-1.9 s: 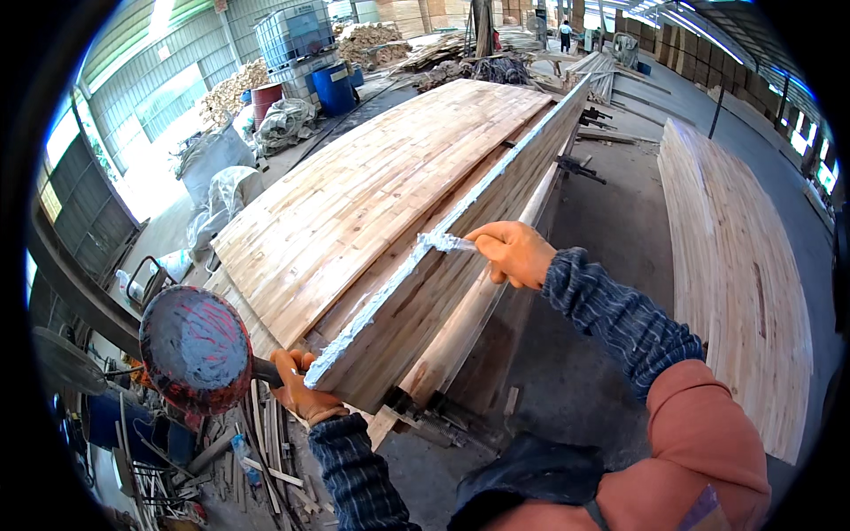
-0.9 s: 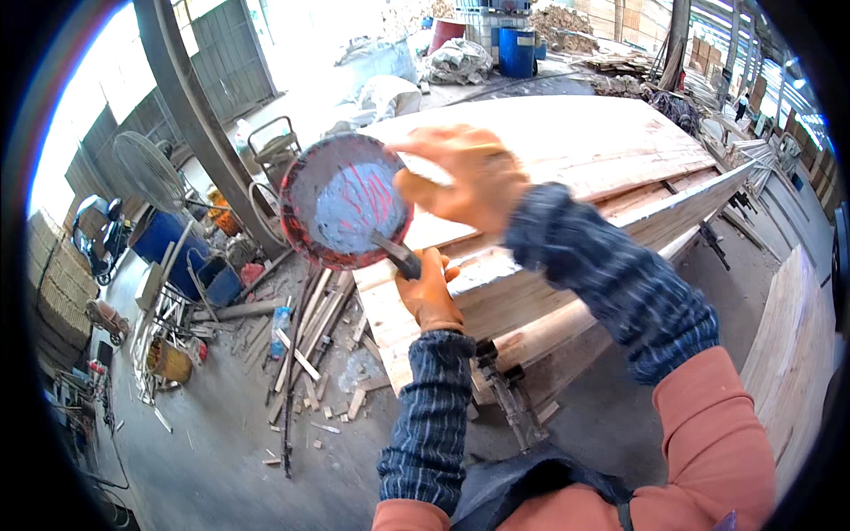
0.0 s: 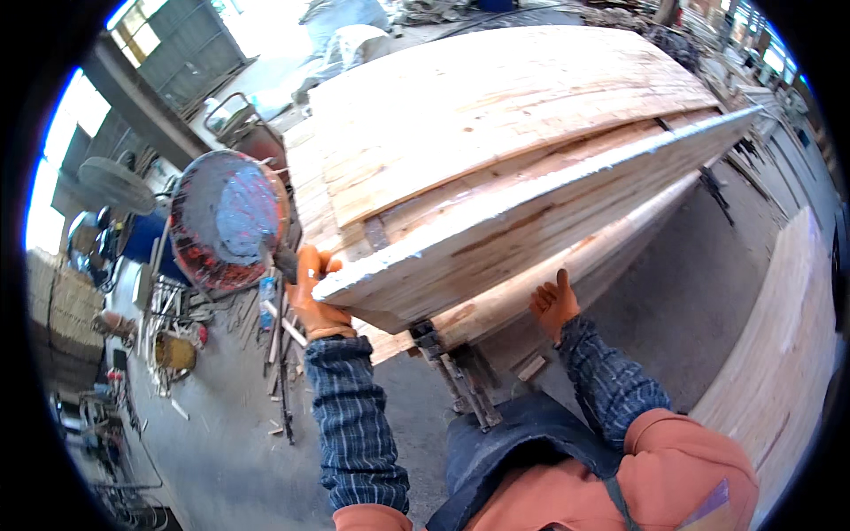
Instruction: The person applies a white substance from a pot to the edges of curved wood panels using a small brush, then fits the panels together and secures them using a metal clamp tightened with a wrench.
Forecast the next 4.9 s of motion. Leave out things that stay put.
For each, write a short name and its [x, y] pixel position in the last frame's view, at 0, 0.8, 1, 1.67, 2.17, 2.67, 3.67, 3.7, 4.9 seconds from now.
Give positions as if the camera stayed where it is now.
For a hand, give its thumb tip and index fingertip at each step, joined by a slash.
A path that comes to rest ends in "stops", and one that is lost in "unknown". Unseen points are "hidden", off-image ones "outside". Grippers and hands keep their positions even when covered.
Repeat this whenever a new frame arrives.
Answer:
red glue pot with handle: [230, 222] [330, 143] [344, 137] stops
long laminated wood panel: [531, 226] [577, 257] [614, 251] [578, 212] [538, 173] [539, 184] [517, 231] [515, 229] [517, 237]
left hand: [307, 249]/[311, 257] [349, 182]/[352, 189] [348, 157]/[354, 163] [402, 309]/[395, 279] [371, 287]/[368, 264] [370, 302]/[376, 285] [388, 290]/[375, 284] [388, 288]/[375, 282] [380, 289]/[377, 286]
right hand: [561, 271]/[538, 278] [541, 259]/[514, 231] [551, 274]/[531, 257] [535, 261]/[505, 248] [581, 247]/[561, 230] [594, 254]/[579, 237] [563, 263]/[552, 261] [562, 261]/[551, 260] [563, 264]/[557, 268]

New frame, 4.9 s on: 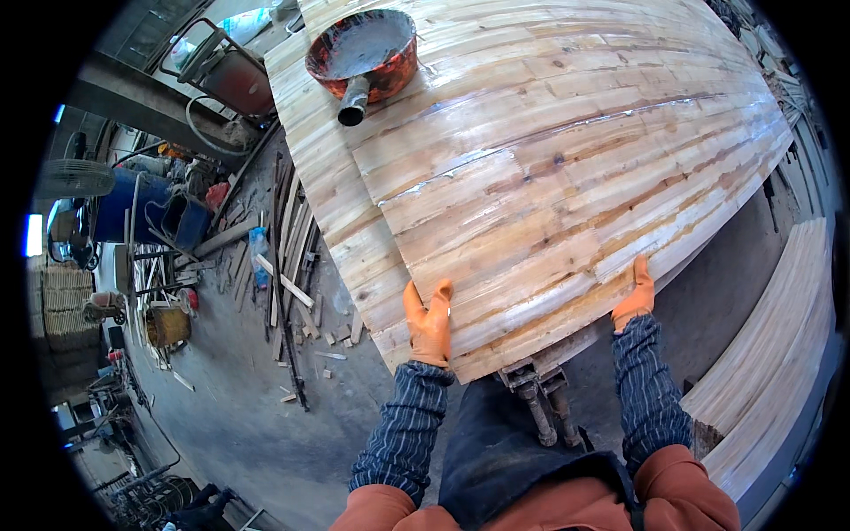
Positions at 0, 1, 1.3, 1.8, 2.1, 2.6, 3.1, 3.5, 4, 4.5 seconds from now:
long laminated wood panel: [584, 206] [576, 210] [574, 211] [547, 213] [551, 216] [565, 192] [594, 192] [649, 172] stops
metal screw bar clamp: [534, 402] [534, 402] [534, 402] [534, 402] [524, 385] [516, 379] [516, 375] [523, 385] [505, 365] [497, 366]
left hand: [442, 285]/[430, 273] [434, 295]/[416, 282] [429, 296]/[413, 278] [418, 298]/[398, 281] [455, 354]/[430, 339] [461, 362]/[431, 347] [458, 361]/[454, 360] [529, 411]/[533, 405] [514, 377]/[523, 383] [512, 378]/[513, 393]
right hand: [641, 256]/[627, 252] [639, 264]/[621, 258] [636, 268]/[622, 263] [575, 369]/[583, 351] [519, 413]/[524, 399] [512, 415]/[517, 396] [513, 414]/[511, 396] [548, 427]/[549, 407] [664, 441]/[666, 429] [725, 342]/[726, 326]

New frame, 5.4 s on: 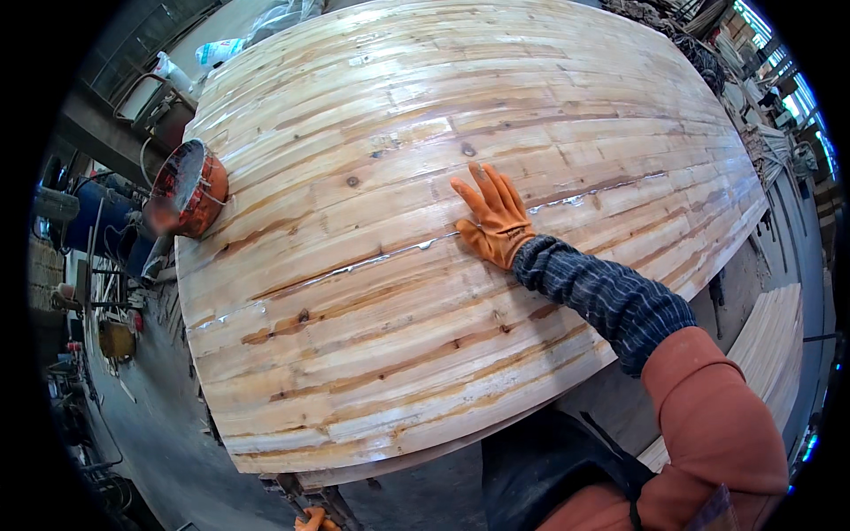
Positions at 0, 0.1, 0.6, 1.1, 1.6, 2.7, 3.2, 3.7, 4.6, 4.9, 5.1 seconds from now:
metal screw bar clamp: hidden hidden hidden hidden [790, 236] [766, 217] stops
left hand: [318, 509]/[321, 511] [319, 509]/[319, 512] [301, 504]/[276, 511] [678, 337]/[680, 310] [673, 254]/[670, 233] [730, 213]/[725, 216] [748, 222]/[744, 226] [763, 235]/[760, 239] stops
right hand: [462, 223]/[457, 180] [462, 222]/[456, 180] [472, 279]/[476, 230] [748, 363]/[761, 353] [766, 354]/[774, 349] [758, 237]/[753, 240] [761, 242]/[758, 243] [767, 236]/[762, 237] [734, 175]/[731, 167] [728, 182]/[723, 169] [730, 178]/[724, 171]

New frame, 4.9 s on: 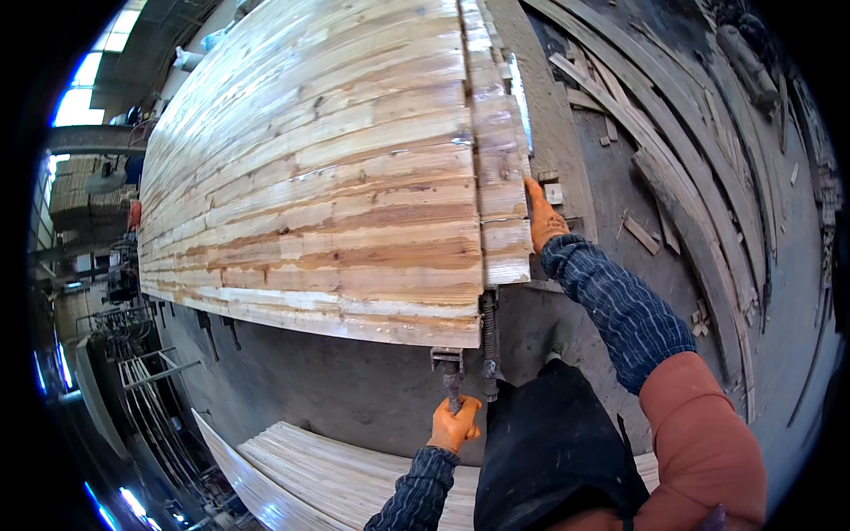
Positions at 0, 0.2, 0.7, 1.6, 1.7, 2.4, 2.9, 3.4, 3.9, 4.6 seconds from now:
metal screw bar clamp: [452, 376] [450, 375] [437, 390] [436, 392] [436, 390] hidden hidden [394, 406] [422, 405] hidden
adjustable metal wrench: hidden [551, 197] [588, 374] [487, 424] [485, 426] [469, 401] [426, 369] [428, 424] [467, 416] [424, 382]
left hand: [475, 400]/[478, 404] [471, 391]/[473, 391] [475, 416]/[479, 397] [451, 411]/[470, 391] [453, 410]/[471, 390] [465, 397]/[484, 384] [465, 411]/[474, 390] [445, 438]/[422, 407] [478, 435]/[453, 404] [463, 416]/[478, 396]
right hand: [527, 218]/[533, 181] [551, 210]/[558, 187] [561, 359]/[565, 344] [487, 434]/[509, 433] [482, 436]/[506, 435] [464, 396]/[478, 384] [454, 400]/[449, 379] [430, 442]/[453, 429] [461, 430]/[483, 403] [449, 410]/[444, 392]

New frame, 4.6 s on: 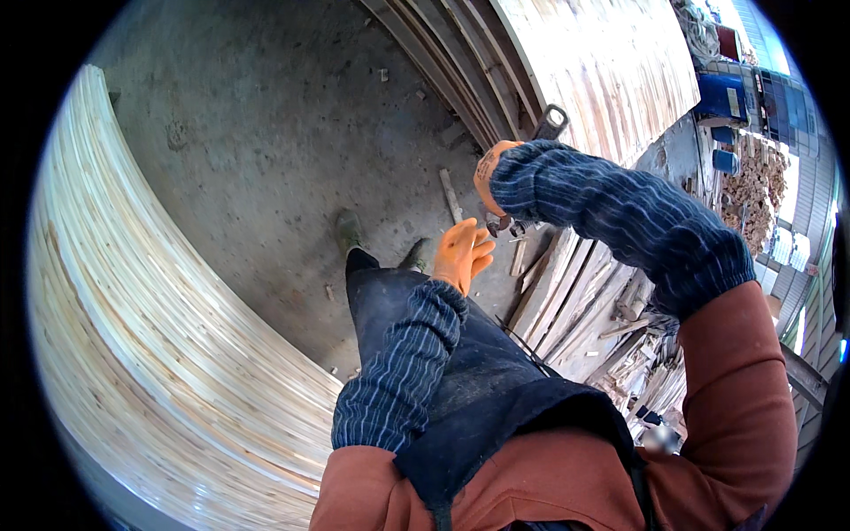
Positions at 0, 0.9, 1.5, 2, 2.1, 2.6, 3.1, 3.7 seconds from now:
adjustable metal wrench: [525, 173] [484, 160] [489, 161] [511, 162] [518, 163] [506, 161] [513, 171] [521, 208]
left hand: [471, 224]/[472, 222] [479, 215]/[496, 221] [485, 229]/[492, 215] [491, 231]/[494, 214] [491, 232]/[494, 214] [497, 238]/[500, 218] [500, 234]/[509, 230] [487, 199]/[515, 216]
right hand: [508, 210]/[508, 193] [478, 199]/[477, 185] [489, 207]/[488, 191] [505, 199]/[506, 186] [497, 176]/[498, 160] [505, 213]/[508, 193] [503, 217]/[505, 200] [549, 217]/[549, 207]

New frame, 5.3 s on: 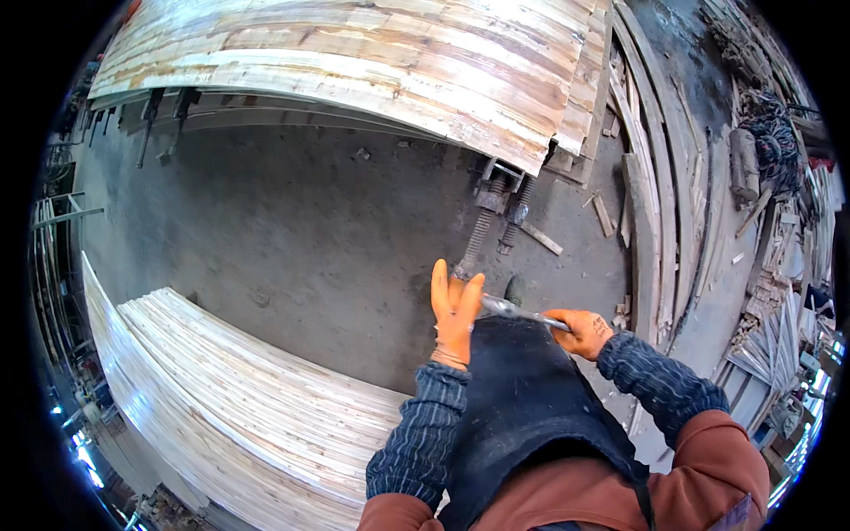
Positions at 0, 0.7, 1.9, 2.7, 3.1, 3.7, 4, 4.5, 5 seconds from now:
metal screw bar clamp: [490, 202] [500, 198] [507, 197] [491, 205] [489, 203] [504, 197] [506, 198] [503, 202] [499, 207]
adjustable metal wrench: [531, 316] [495, 284] [522, 290] [485, 270] [532, 301] [518, 290] [517, 296] [518, 293] [529, 297]
left hand: [477, 290]/[446, 261] [447, 258]/[468, 250] [470, 244]/[488, 245] [466, 269]/[461, 244] [489, 287]/[445, 259] [452, 243]/[484, 244] [466, 243]/[489, 247] [476, 247]/[493, 246] [471, 260]/[476, 248]
right hand: [556, 331]/[549, 318] [534, 298]/[545, 282] [555, 317]/[564, 311] [482, 279]/[474, 261] [542, 316]/[541, 309] [558, 317]/[558, 300] [557, 330]/[557, 313] [551, 320]/[551, 309] [544, 312]/[545, 305]

